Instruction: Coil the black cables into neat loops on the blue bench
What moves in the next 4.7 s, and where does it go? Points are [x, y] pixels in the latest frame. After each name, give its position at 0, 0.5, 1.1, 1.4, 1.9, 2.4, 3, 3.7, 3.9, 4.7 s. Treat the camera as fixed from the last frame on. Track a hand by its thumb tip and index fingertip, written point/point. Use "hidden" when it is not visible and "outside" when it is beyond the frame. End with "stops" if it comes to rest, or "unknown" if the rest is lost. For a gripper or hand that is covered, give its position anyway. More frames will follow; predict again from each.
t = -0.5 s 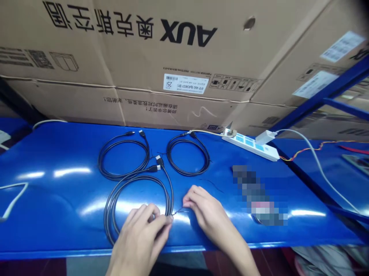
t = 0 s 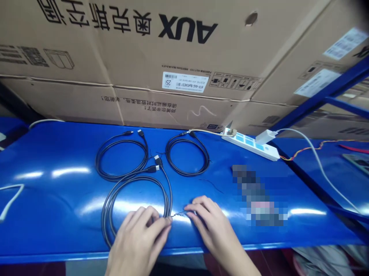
left hand: [164, 223]/[169, 223] [166, 232]/[172, 220] [174, 236]/[172, 217] [177, 235]/[174, 217] [176, 235]/[173, 217] [177, 233]/[174, 216] [175, 232]/[173, 216] [173, 229]/[173, 215] [172, 230]/[172, 216] [163, 226]/[169, 204]
right hand: [191, 210]/[184, 212] [191, 214]/[186, 218] [190, 216]/[186, 222] [184, 224]/[181, 221] [186, 216]/[178, 216] [181, 201]/[179, 207] [189, 214]/[183, 222] [189, 198]/[187, 207] [193, 210]/[191, 220] [198, 213]/[194, 222]

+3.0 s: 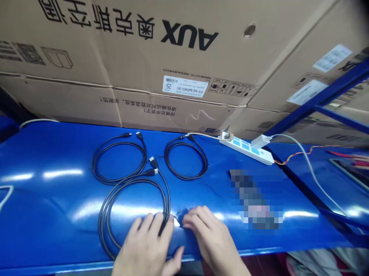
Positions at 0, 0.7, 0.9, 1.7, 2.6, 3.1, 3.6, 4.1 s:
thin black twist tie: [178, 221] [178, 213] [180, 219] [182, 222] [178, 217] [183, 214] [222, 209] hidden
left hand: [174, 238]/[172, 221] [172, 235]/[172, 220] [171, 235]/[171, 221] [162, 232]/[168, 208] [164, 228]/[174, 214] [166, 231]/[173, 213] [162, 229]/[164, 214] unknown
right hand: [189, 218]/[182, 227] [188, 202]/[186, 212] [192, 214]/[189, 225] [197, 218]/[193, 227] [193, 207]/[185, 214] [200, 209]/[193, 217] [231, 208]/[226, 210] [231, 204]/[223, 191]

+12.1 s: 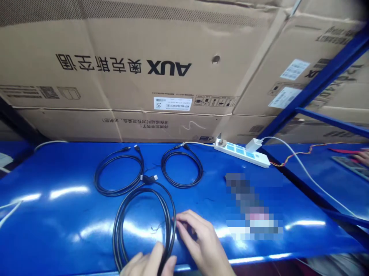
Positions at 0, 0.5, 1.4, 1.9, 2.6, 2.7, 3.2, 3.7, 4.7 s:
large coiled black cable: hidden [149, 230] [148, 231] [142, 230] [139, 230] [140, 230] [141, 231] [141, 230] [137, 226]
thin black twist tie: [156, 228] [163, 238] [172, 238] [177, 238] [171, 231] [171, 232] [172, 228] [175, 220] [173, 231]
right hand: [176, 222]/[171, 225] [178, 219]/[168, 225] [179, 223]/[175, 236] [179, 223]/[177, 206] [168, 231]/[173, 221] [168, 230]/[173, 222] [169, 230]/[172, 215] [169, 226]/[174, 225] [169, 232]/[167, 232]

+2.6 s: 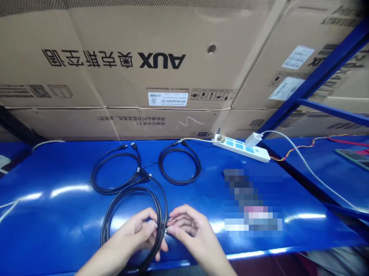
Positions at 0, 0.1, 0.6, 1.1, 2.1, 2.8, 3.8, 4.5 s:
thin black twist tie: [167, 228] [167, 229] [168, 225] [171, 218] [169, 228] [174, 222] [172, 232] [169, 229]
left hand: [161, 222]/[160, 231] [161, 223]/[161, 226] [164, 222]/[166, 222] [164, 229]/[173, 212] [161, 215]/[162, 200] [165, 220]/[166, 205] [165, 222]/[163, 207] [165, 225]/[163, 210]
right hand: [163, 229]/[169, 218] [163, 227]/[169, 219] [164, 227]/[168, 212] [164, 223]/[170, 222] [164, 230]/[163, 229] [164, 223]/[165, 217] [173, 228]/[164, 227] [164, 228]/[166, 219]

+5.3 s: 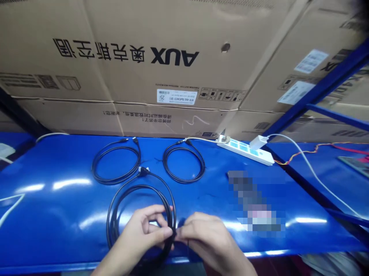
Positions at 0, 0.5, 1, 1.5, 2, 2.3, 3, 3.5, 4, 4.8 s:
thin black twist tie: [182, 238] [175, 235] [176, 225] [177, 223] [174, 230] [176, 232] [176, 234] [174, 228] stops
left hand: [175, 229]/[173, 211] [172, 231]/[172, 216] [172, 228]/[172, 213] [171, 226]/[172, 214] stops
right hand: [177, 239]/[166, 239] [173, 253]/[170, 233] [175, 221]/[176, 218] [175, 223]/[175, 212] [180, 230]/[175, 243] [174, 224]/[171, 230] [176, 233]/[170, 231] [174, 224]/[172, 228] [178, 229]/[175, 234] [176, 216]/[172, 230]

